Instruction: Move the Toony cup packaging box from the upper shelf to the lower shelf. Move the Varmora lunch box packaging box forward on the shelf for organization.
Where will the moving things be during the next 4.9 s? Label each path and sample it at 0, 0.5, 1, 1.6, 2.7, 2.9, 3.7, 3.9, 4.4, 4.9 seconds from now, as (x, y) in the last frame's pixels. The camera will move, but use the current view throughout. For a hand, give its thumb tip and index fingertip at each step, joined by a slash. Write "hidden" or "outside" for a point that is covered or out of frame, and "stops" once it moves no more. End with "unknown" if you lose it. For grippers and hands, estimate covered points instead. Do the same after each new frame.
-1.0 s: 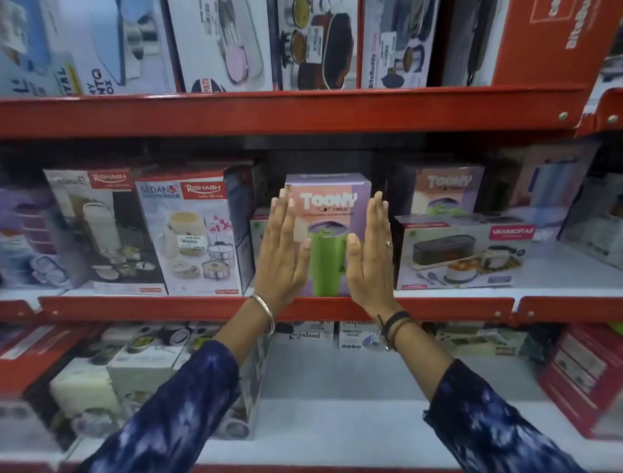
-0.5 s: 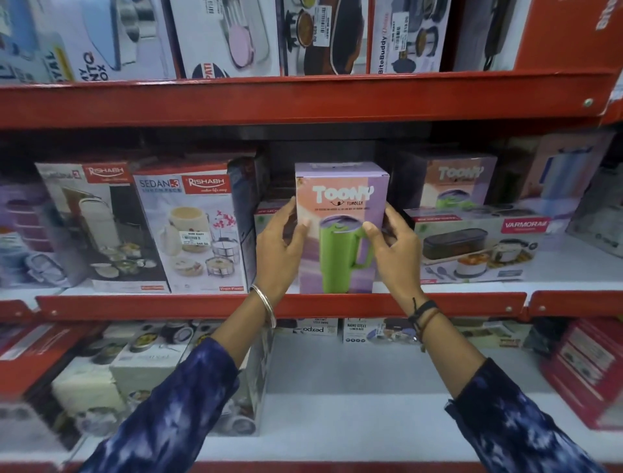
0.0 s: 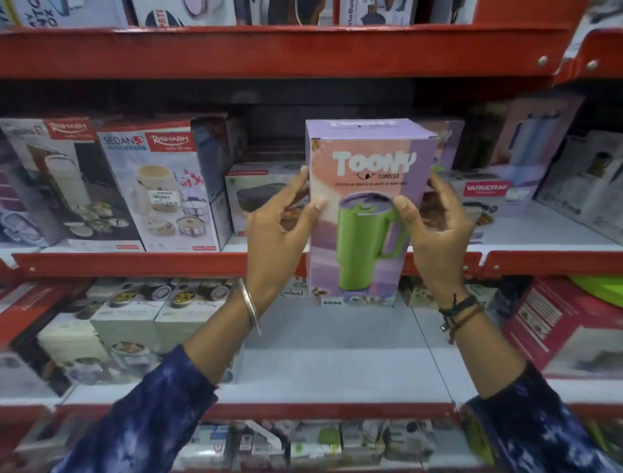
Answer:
purple Toony green tumbler box: (365, 215) (405, 315) (395, 341) (390, 345) stops
Varmora lunch box package: (467, 209) (467, 209) (467, 209) (467, 209) (386, 228) (368, 254) (294, 210) (285, 216) stops
left hand: (321, 199)/(301, 168) (378, 317)/(361, 286) (364, 351)/(360, 323) (382, 288)/(381, 272) (304, 237)/(293, 219) (291, 263)/(279, 242) (261, 232)/(232, 199) (269, 239)/(250, 208) (271, 251)/(263, 228) (354, 343)/(345, 318)
right hand: (401, 195)/(424, 168) (431, 311)/(447, 284) (418, 344)/(430, 325) (476, 273)/(485, 258) (464, 235)/(475, 211) (440, 258)/(454, 234) (356, 223)/(367, 200) (339, 229)/(356, 193) (342, 230)/(370, 190) (439, 332)/(452, 312)

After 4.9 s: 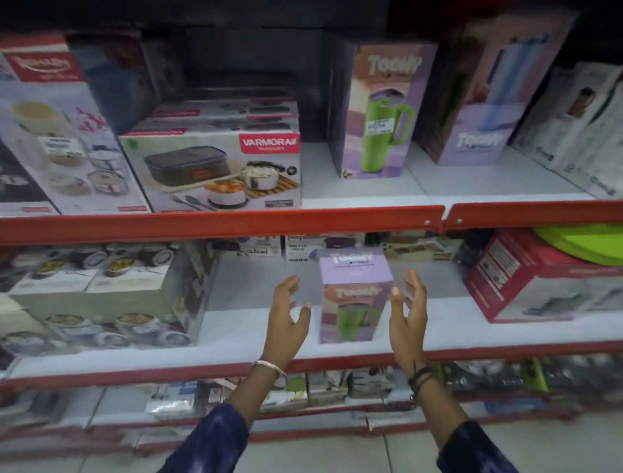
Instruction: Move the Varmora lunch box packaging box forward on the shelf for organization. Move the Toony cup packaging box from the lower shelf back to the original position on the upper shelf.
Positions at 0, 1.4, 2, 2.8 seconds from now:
purple Toony green tumbler box: (353, 299) (374, 234) (407, 115) (390, 136)
left hand: (308, 305)/(300, 279) (336, 224)/(327, 204) (374, 128)/(358, 99) (351, 151)/(386, 104)
right hand: (395, 290)/(409, 270) (435, 217)/(441, 190) (441, 135)/(494, 73) (416, 155)/(430, 96)

